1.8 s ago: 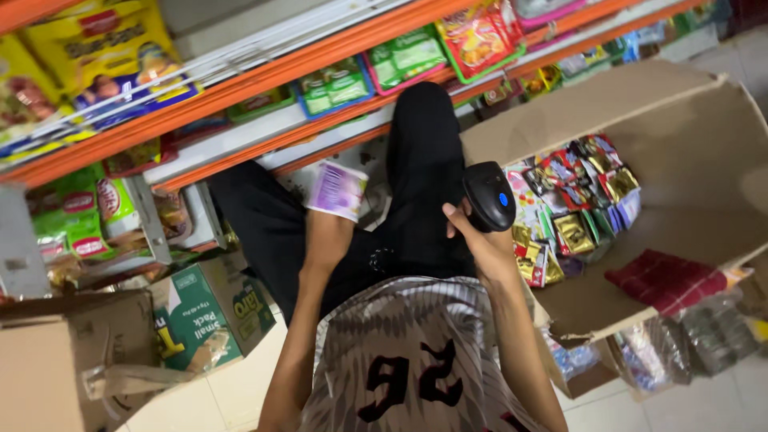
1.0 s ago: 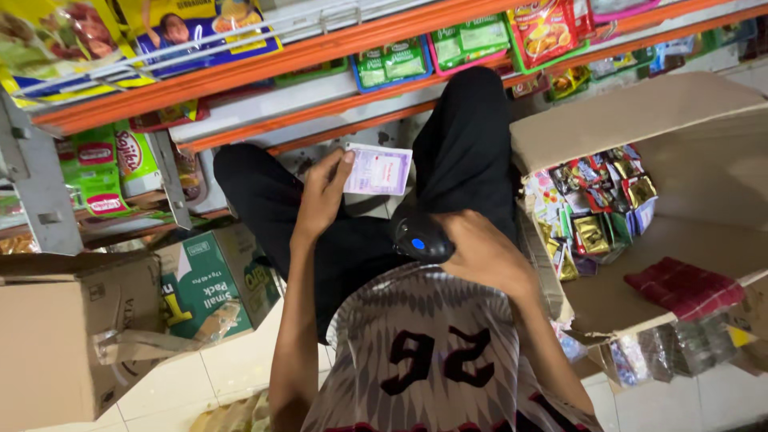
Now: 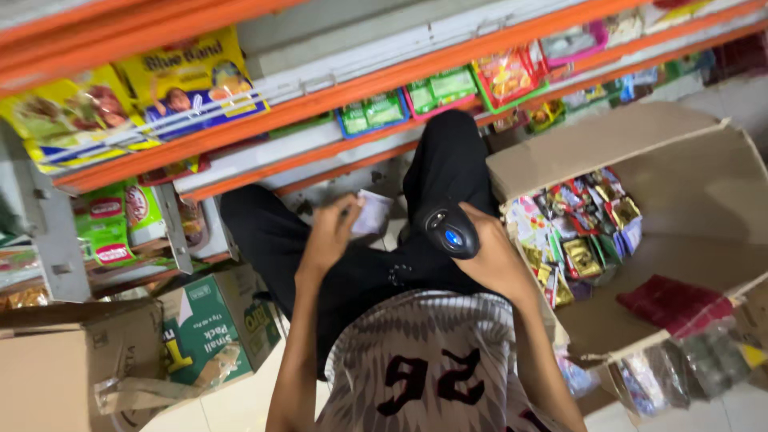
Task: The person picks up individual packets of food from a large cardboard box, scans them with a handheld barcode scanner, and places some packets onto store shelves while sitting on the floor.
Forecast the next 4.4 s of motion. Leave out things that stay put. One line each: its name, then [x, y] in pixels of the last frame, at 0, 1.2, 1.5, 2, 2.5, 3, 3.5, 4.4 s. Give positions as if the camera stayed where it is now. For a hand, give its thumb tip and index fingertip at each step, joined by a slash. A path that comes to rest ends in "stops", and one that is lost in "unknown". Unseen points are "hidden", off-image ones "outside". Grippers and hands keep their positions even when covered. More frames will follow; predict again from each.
black handheld barcode scanner: [450, 229] outside hidden hidden outside outside outside [542, 241]
purple Nutrijell packet: [370, 214] [140, 58] hidden hidden hidden hidden hidden hidden
left hand: [360, 204]/[355, 203] [155, 114]/outside unknown
right hand: [447, 241]/[442, 222] [333, 16]/outside unknown

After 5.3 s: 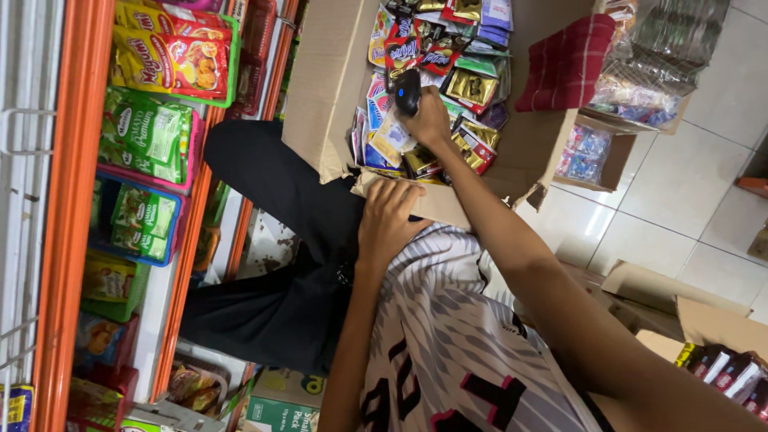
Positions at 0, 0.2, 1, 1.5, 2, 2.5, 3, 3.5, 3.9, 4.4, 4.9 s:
black handheld barcode scanner: [408, 92] [398, 94] [398, 143] [295, 249] [266, 312] [252, 333] [264, 313] [266, 317] stops
yellow Nutrijell packet: [391, 137] [390, 143] [284, 212] [185, 343] outside outside [161, 363] [151, 371] [158, 365] [159, 358] [154, 376]
left hand: [432, 224]/[422, 192] [432, 225]/[421, 193] [332, 199]/[302, 182] [287, 294]/[268, 268] [205, 373]/[179, 358] [202, 374]/[147, 350] [241, 306]/[238, 297] [233, 313]/[233, 302] [239, 309]/[237, 297] [231, 312]/[221, 299] [233, 315]/[220, 305]
right hand: [398, 115]/[414, 99] [399, 118]/[405, 99] [355, 179]/[374, 158] [276, 282]/[284, 270] [254, 333]/[252, 326] [244, 351]/[240, 335] [270, 335]/[276, 323] [271, 337]/[275, 322] [275, 336]/[279, 320] [276, 341]/[280, 324] [276, 340]/[286, 325]

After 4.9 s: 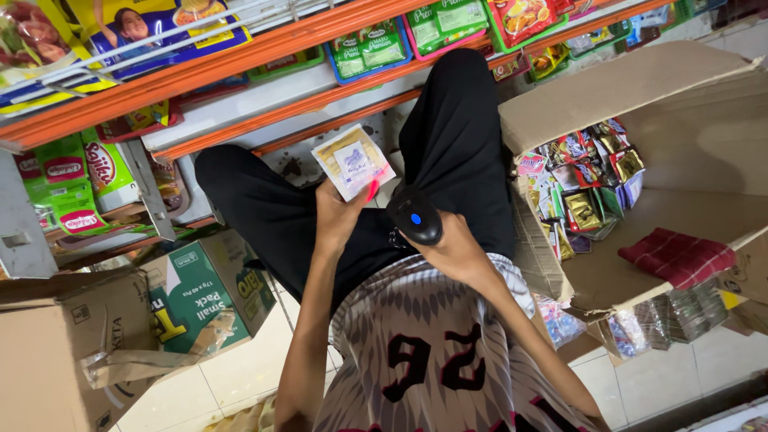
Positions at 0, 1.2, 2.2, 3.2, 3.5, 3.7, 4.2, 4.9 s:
black handheld barcode scanner: [414, 215] [446, 172] hidden hidden hidden hidden hidden hidden
yellow Nutrijell packet: [354, 163] [376, 176] hidden hidden hidden hidden hidden hidden
left hand: [373, 184]/[368, 168] [358, 176]/[349, 143] unknown
right hand: [404, 233]/[415, 231] [415, 186]/[414, 166] unknown

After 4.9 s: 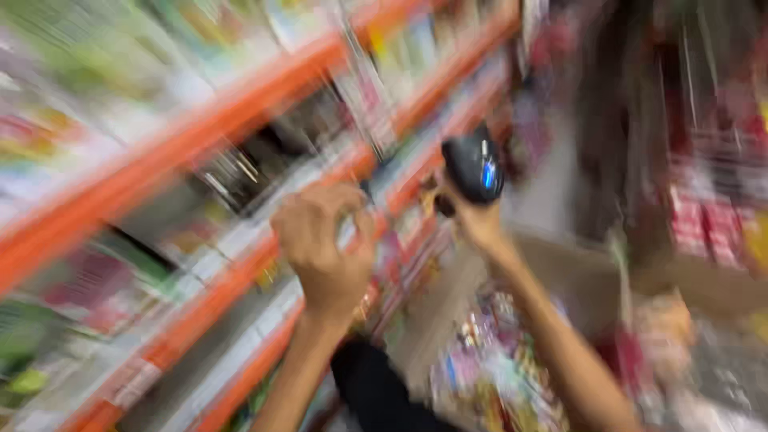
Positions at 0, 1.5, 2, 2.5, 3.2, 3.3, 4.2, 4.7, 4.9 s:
black handheld barcode scanner: [473, 168] [525, 393] outside outside outside outside outside outside [494, 416]
red and mint-green Nutrijell packet: hidden [480, 388] outside [473, 422] outside outside outside outside [406, 394]
left hand: [357, 208]/[355, 203] outside outside/[479, 427] [444, 431]/[451, 420] [378, 431]/outside outside outside outside outside
right hand: [436, 174]/[438, 166] [494, 412]/[507, 403] outside outside outside outside outside outside outside

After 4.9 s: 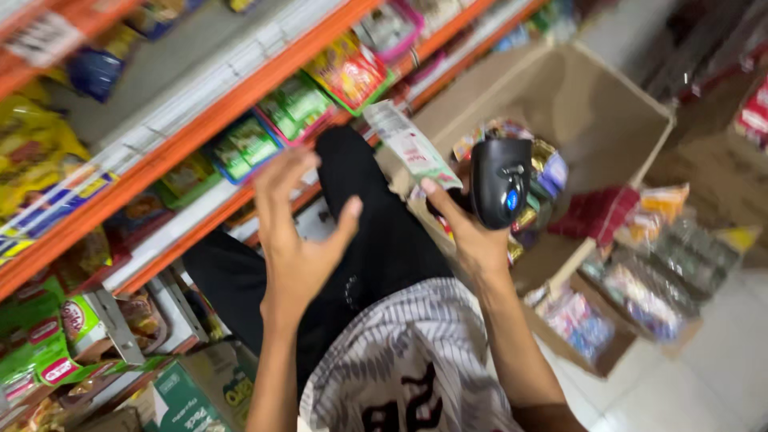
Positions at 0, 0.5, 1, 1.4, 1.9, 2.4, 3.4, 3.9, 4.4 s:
black handheld barcode scanner: [500, 181] [286, 112] outside outside [189, 23] [505, 118] [521, 143] [466, 156] [512, 162]
red and mint-green Nutrijell packet: [412, 146] outside hidden outside outside stops
left hand: [337, 200]/[303, 164] [50, 170]/outside outside outside outside [413, 176]/[417, 153] [472, 252]/[459, 220] [475, 255]/[461, 221] [446, 169]/[448, 163]
right hand: [425, 194]/[456, 191] [228, 159]/[219, 115] outside [137, 13]/outside [154, 41]/outside [482, 136]/[488, 141] [495, 144]/[520, 142] [449, 181]/[466, 170] [476, 178]/[480, 165]

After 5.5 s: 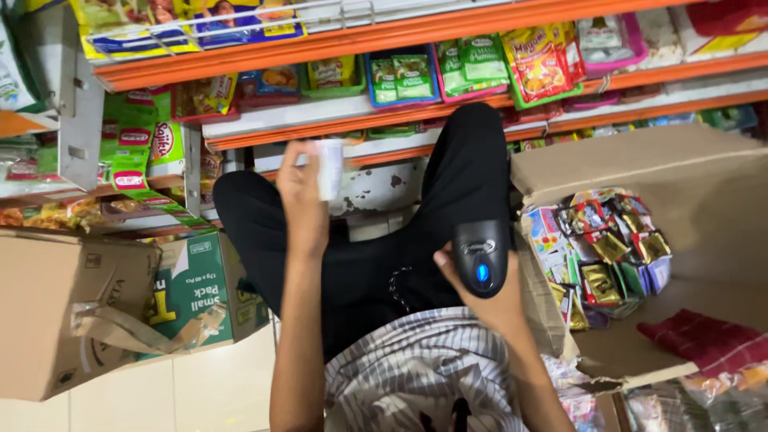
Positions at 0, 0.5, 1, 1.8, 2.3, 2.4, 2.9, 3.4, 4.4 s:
black handheld barcode scanner: [481, 257] [413, 293] [411, 275] [459, 171] outside outside outside [568, 214] [650, 241]
lime-green Nutrijell packet: [326, 169] [339, 189] [364, 188] [395, 192] outside outside outside hidden hidden
blue Nutrijell packet: [542, 224] [542, 224] [542, 224] [542, 224] [542, 224] [542, 224] [542, 224] [542, 224] [605, 214]
left hand: [316, 152]/[321, 158] [341, 171]/[339, 180] [361, 172]/[359, 180] [377, 158]/[375, 166] outside outside outside [504, 164]/[513, 152] [560, 245]/[562, 233]
right hand: [440, 259]/[451, 256] [426, 308]/[423, 290] [430, 294]/[422, 277] [415, 198]/[420, 173] outside outside outside [556, 234]/[563, 233] [609, 234]/[627, 242]

